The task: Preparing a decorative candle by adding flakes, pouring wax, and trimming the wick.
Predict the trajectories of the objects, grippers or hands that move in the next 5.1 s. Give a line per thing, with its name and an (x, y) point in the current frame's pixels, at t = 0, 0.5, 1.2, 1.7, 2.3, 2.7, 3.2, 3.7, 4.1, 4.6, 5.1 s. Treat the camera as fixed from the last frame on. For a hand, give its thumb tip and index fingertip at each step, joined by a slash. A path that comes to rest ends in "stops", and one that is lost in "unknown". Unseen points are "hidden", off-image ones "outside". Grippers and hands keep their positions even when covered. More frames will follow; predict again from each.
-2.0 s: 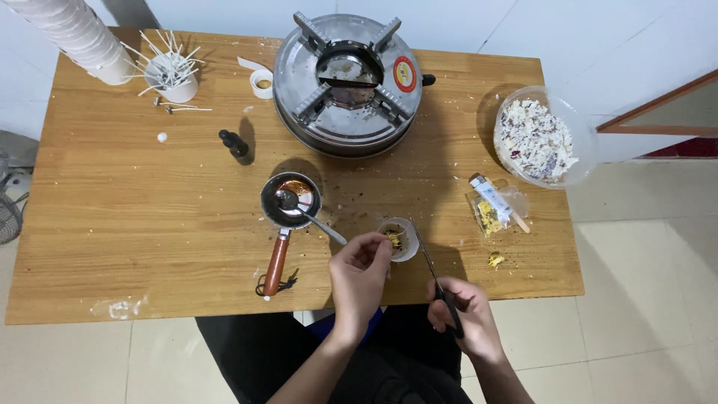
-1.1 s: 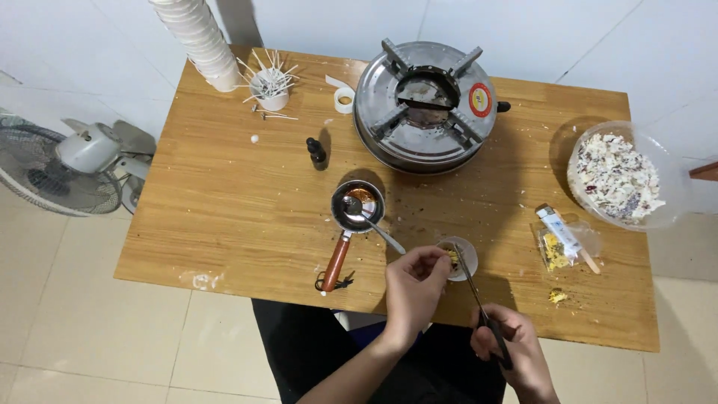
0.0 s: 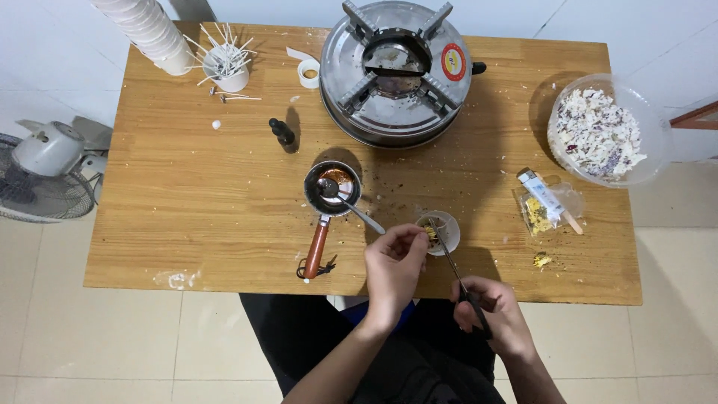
black-handled scissors: (462, 287) (499, 242) (464, 259) (509, 264) (532, 218) (520, 206) stops
small plastic candle cup with wick: (438, 233) (438, 233) (438, 233) (438, 233) (438, 233) (438, 233) (438, 233) (416, 225) (416, 226) (444, 237) (468, 175)
yellow dried flower piece: (431, 233) (427, 235) (421, 229) (447, 251) (479, 216) (498, 195) (498, 195) (498, 195) (498, 195) hidden hidden
clear bag of yellow dried flowers: (547, 208) (547, 208) (547, 208) (547, 208) (563, 201) (558, 206) stops
left hand: (426, 236)/(428, 234) (422, 237)/(424, 236) (418, 235)/(422, 233) (442, 254)/(445, 254) (488, 219)/(500, 218) (496, 265)/(489, 257) (429, 255)/(402, 236) (432, 253)/(403, 234) (431, 250)/(400, 222) (450, 258)/(412, 218) (464, 207)/(425, 141)
right hand: (457, 306)/(453, 301) (472, 255)/(478, 245) (449, 276)/(452, 258) (488, 278)/(499, 254) (534, 238)/(536, 227) (498, 231)/(496, 212) (422, 218)/(425, 212) (416, 221)/(419, 213) (421, 220)/(423, 203) (458, 253)/(436, 204) (435, 217)/(451, 138)

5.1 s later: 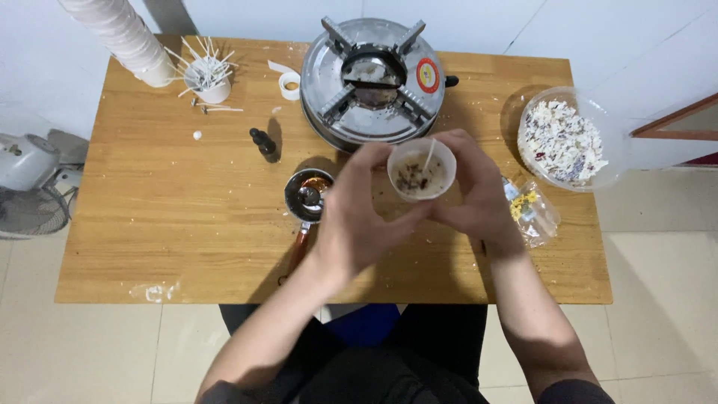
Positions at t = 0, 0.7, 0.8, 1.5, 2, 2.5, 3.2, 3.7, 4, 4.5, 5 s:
small plastic candle cup with wick: (422, 169) (409, 151) (412, 156) (407, 163) (405, 164) (399, 168) (395, 167) (392, 163) stops
left hand: (438, 211)/(399, 148) (390, 184)/(372, 118) (389, 183)/(372, 121) (386, 193)/(378, 137) (387, 194)/(375, 153) (389, 202)/(362, 152) (391, 200)/(362, 145) (390, 198)/(364, 140) (387, 196)/(366, 138) (384, 193)/(368, 134) (387, 198)/(368, 126)
right hand: (411, 221)/(424, 146) (397, 190)/(420, 130) (393, 194)/(418, 131) (386, 198)/(420, 144) (387, 201)/(415, 144) (394, 202)/(417, 131) (390, 199)/(405, 141) (395, 197)/(410, 145) (393, 194)/(410, 142) (392, 193)/(405, 146) (391, 192)/(403, 141)

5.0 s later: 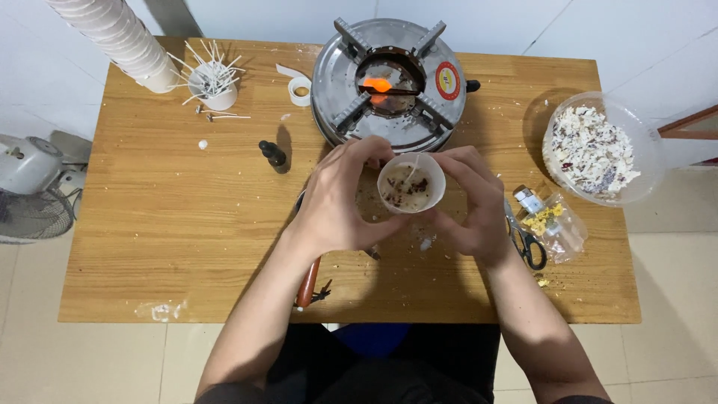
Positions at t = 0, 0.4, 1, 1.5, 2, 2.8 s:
left hand: (407, 217)/(388, 143) (415, 215)/(398, 152) (420, 227)/(394, 161) (413, 211)/(386, 151) (409, 206)/(384, 148) (411, 210)/(381, 148)
right hand: (413, 214)/(425, 157) (414, 217)/(424, 161) (414, 226)/(423, 160) (464, 154)/(456, 176) (484, 156)/(469, 177) (503, 144)/(518, 121)

